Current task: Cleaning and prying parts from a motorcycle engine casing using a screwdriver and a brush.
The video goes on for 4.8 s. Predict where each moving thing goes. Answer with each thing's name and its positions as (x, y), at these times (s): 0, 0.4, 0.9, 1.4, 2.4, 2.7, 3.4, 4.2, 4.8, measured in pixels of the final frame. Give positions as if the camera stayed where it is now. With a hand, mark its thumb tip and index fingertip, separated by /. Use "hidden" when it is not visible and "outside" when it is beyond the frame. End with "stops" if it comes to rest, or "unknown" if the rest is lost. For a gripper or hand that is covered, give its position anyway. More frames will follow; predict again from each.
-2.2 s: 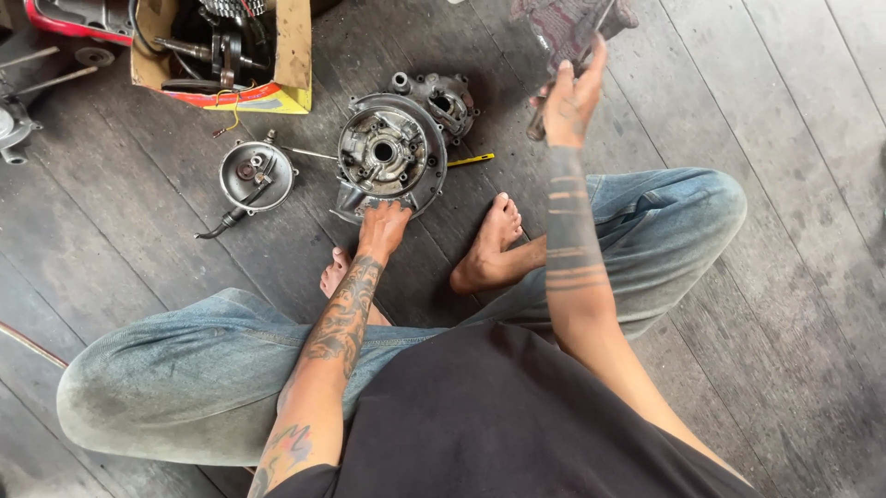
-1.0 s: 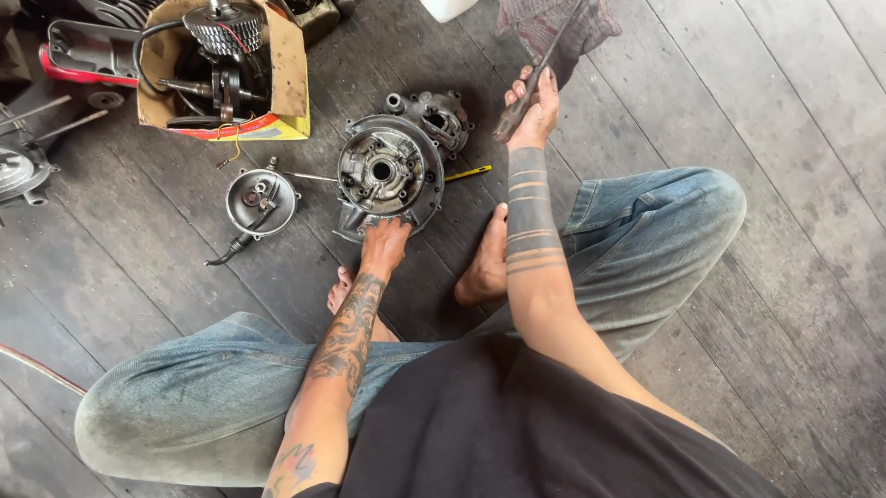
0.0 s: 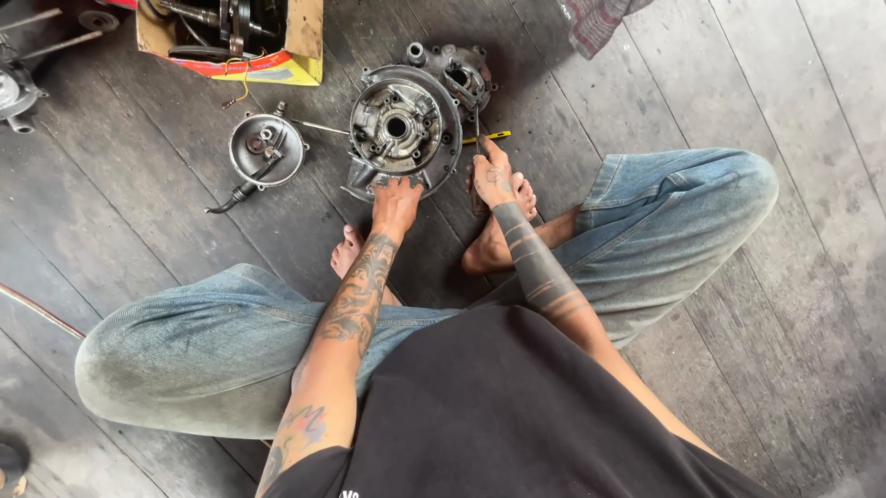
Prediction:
flathead screwdriver with dark handle: (478, 152) (474, 146) (477, 129) (482, 155) (490, 118) (489, 123) (505, 123) (494, 114) (505, 134)
metal engine casing half: (414, 118) (412, 115) (412, 117) (411, 116) (432, 118) stops
left hand: (409, 196)/(415, 193) (408, 194)/(414, 192) (409, 192)/(415, 193) (406, 189)/(411, 191) (423, 166)/(395, 122) (431, 189)/(389, 132) (428, 192)/(394, 135) stops
right hand: (479, 159)/(480, 139) (476, 147)/(479, 130) (478, 139)/(473, 129) (483, 148)/(480, 134) (481, 155)/(498, 123) (481, 165)/(492, 124) (502, 144)/(504, 121) (496, 147)/(500, 114) (497, 138)/(502, 129)

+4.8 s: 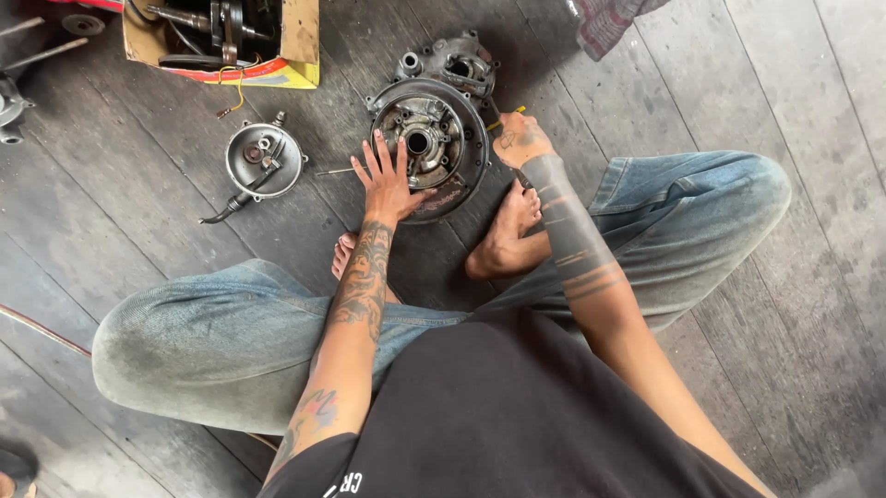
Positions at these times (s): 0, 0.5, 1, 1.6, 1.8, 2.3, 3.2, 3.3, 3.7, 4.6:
flathead screwdriver with dark handle: (505, 136) (492, 117) (490, 117) (495, 118) (493, 120) (496, 121) (491, 114) (490, 115) (492, 110) (565, 82)
right hand: (498, 139)/(502, 130) (484, 148)/(497, 116) (482, 152)/(495, 123) (487, 156)/(501, 119) (486, 156)/(498, 119) (487, 156)/(500, 117) (475, 145)/(493, 116) (474, 144)/(493, 117) (475, 138)/(494, 116) (559, 80)/(579, 28)

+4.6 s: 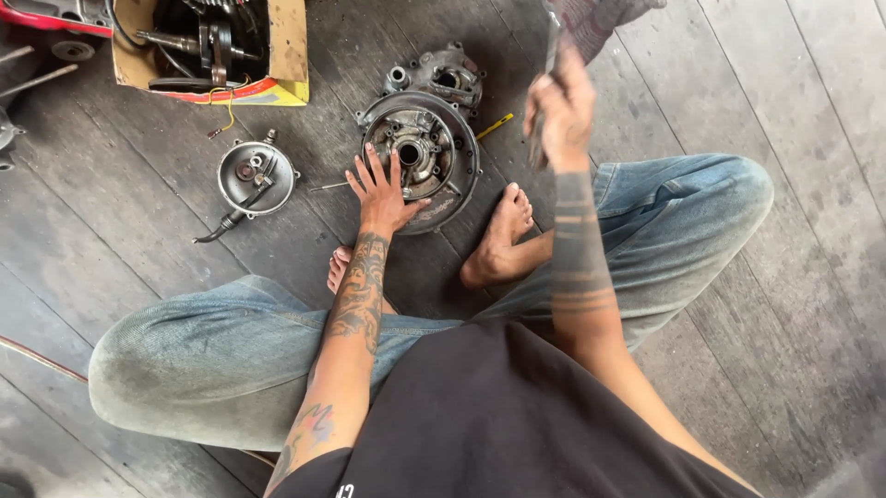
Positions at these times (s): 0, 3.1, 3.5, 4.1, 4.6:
flathead screwdriver with dark handle: (544, 91) (458, 99) (467, 70) (425, 15) (427, 52)
right hand: (538, 89)/(554, 39) (480, 95)/(478, 91) (441, 69)/(446, 81) (412, 49)/(422, 52) (410, 71)/(418, 69)

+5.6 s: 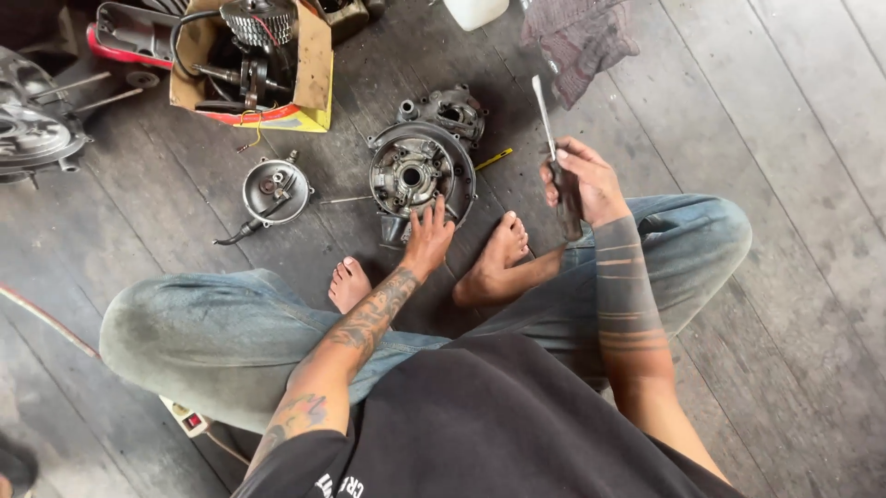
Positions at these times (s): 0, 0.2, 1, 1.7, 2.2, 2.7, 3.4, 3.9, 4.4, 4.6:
flathead screwdriver with dark handle: (555, 160) (577, 155) (532, 173) (478, 190) (442, 155) (434, 144) (430, 110) (442, 131) (462, 176) (482, 166)
metal engine casing half: (425, 163) (428, 160) (387, 154) (397, 178) (393, 174) (395, 172) (395, 176) (399, 178) stops
left hand: (441, 237)/(441, 229) (440, 236)/(446, 216) (358, 194)/(352, 184) (405, 239)/(382, 251) (411, 242)/(388, 262) (413, 240)/(398, 261) (411, 240)/(399, 265) (414, 256)/(390, 272) (410, 236)/(360, 210) (410, 234)/(364, 206)
right hand: (563, 153)/(552, 148) (585, 145)/(574, 141) (537, 155)/(525, 157) (474, 204)/(467, 184) (442, 164)/(443, 155) (428, 154)/(439, 147) (425, 115)/(430, 113) (451, 134)/(460, 139) (466, 178)/(470, 181) (488, 179)/(477, 163)

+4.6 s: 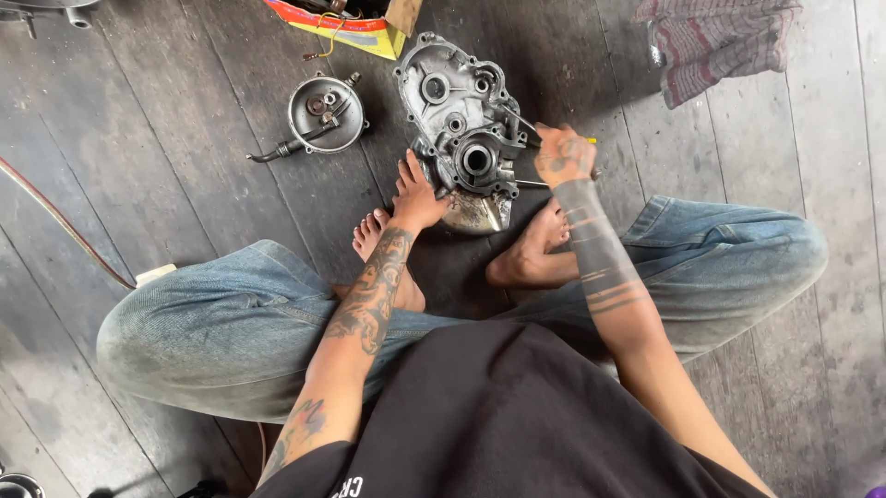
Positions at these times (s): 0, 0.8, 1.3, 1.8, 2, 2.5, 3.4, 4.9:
flathead screwdriver with dark handle: (543, 137) (530, 147) (526, 144) (496, 115) (492, 104) (500, 102) (448, 101) (459, 130)
right hand: (545, 153)/(537, 131) (523, 146)/(521, 136) (521, 150)/(522, 143) (494, 112)/(496, 114) (491, 122)/(485, 95) (494, 108)/(496, 99) (446, 114)/(443, 98) (464, 123)/(453, 113)

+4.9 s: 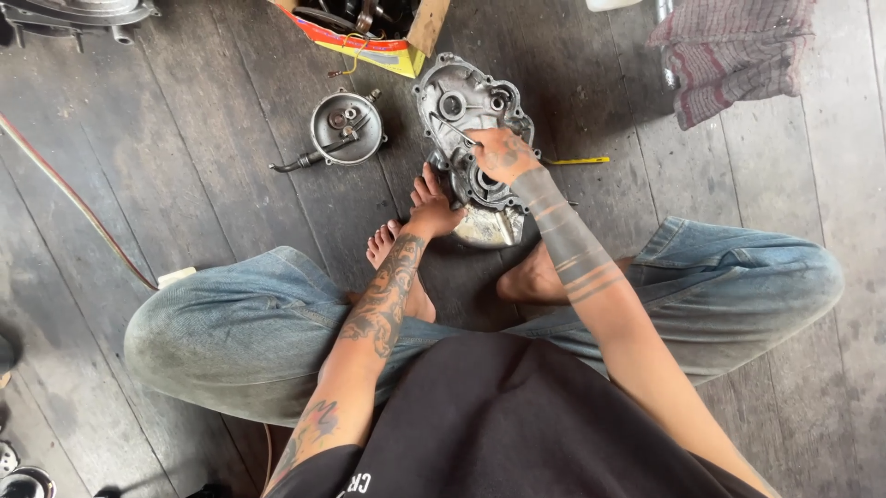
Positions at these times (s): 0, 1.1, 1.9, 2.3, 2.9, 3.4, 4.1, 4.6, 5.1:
flathead screwdriver with dark handle: (473, 142) (476, 111) (491, 145) (493, 144) (494, 148) (497, 181) (493, 192) (475, 193) (502, 195)
right hand: (479, 136)/(469, 126) (481, 119)/(473, 106) (486, 151)/(483, 136) (492, 159)/(489, 146) (494, 159)/(490, 150) (494, 185)/(510, 193) (483, 212)/(491, 198) (464, 210)/(478, 182) (494, 207)/(499, 181)

